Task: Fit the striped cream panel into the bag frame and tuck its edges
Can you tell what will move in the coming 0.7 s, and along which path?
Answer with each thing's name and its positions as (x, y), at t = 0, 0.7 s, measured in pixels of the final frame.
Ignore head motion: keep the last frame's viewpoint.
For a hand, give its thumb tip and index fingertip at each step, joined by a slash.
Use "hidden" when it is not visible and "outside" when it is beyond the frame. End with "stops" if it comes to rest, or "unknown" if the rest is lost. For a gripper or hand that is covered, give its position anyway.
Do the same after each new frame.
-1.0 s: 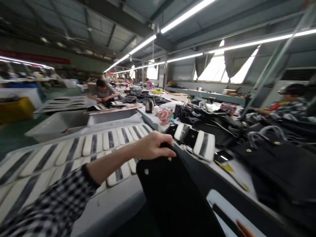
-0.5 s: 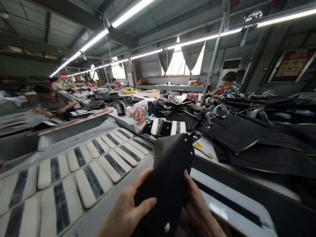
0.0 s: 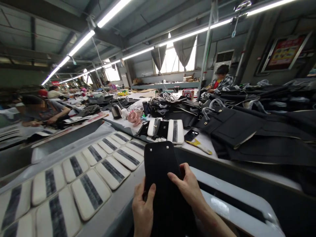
black panel with metal studs: (165, 188) (177, 196)
left hand: (152, 183)/(147, 174) (161, 177)/(161, 179)
right hand: (169, 172)/(176, 171) (186, 175)/(186, 180)

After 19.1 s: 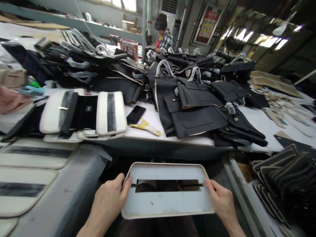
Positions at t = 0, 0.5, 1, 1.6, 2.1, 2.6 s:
slotted pale bag frame: (167, 190) hidden hidden (129, 168) hidden hidden
cream bag body with black lining: (83, 113) (83, 113) (83, 113) (80, 110) (36, 83) outside
left hand: (129, 178)/(123, 189) (124, 190)/(117, 191) (90, 133)/(89, 135) (94, 123)/(90, 127) (5, 53)/(2, 56) outside

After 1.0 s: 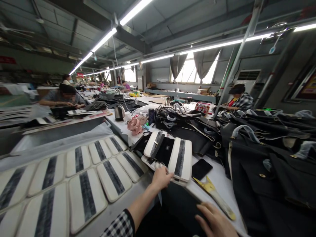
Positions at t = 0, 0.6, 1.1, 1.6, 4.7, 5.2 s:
striped cream panel: hidden hidden (173, 156) (173, 156) outside outside
cream bag body with black lining: (166, 151) (167, 150) (160, 133) (156, 123) (155, 153) (155, 153)
left hand: (173, 172)/(169, 173) (175, 165)/(172, 167) (164, 124)/(163, 125) (164, 112)/(164, 112) outside outside
right hand: (194, 210)/(190, 204) (175, 187)/(172, 174) (171, 182)/(172, 177) (188, 152)/(177, 159) unknown

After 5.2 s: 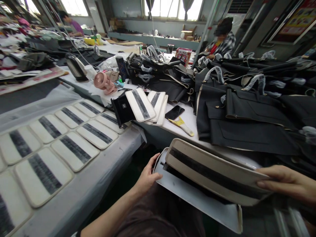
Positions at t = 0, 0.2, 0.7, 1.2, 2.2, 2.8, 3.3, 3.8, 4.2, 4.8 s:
slotted pale bag frame: (197, 192) (195, 200) (190, 199) (189, 195) (195, 186) (196, 181) (196, 178) (194, 174) (196, 181) (199, 178)
striped cream panel: (204, 173) (201, 176) (194, 181) (195, 178) (196, 181) (197, 177) (197, 175) (194, 172) (197, 177) (198, 177)
left hand: (161, 176)/(161, 154) (161, 177)/(161, 154) (162, 176)/(159, 153) (162, 169)/(157, 153) (157, 155)/(161, 153) (161, 156)/(165, 151) (163, 156)/(165, 150) (164, 154)/(165, 146) (160, 153)/(165, 149) (169, 156)/(169, 146)

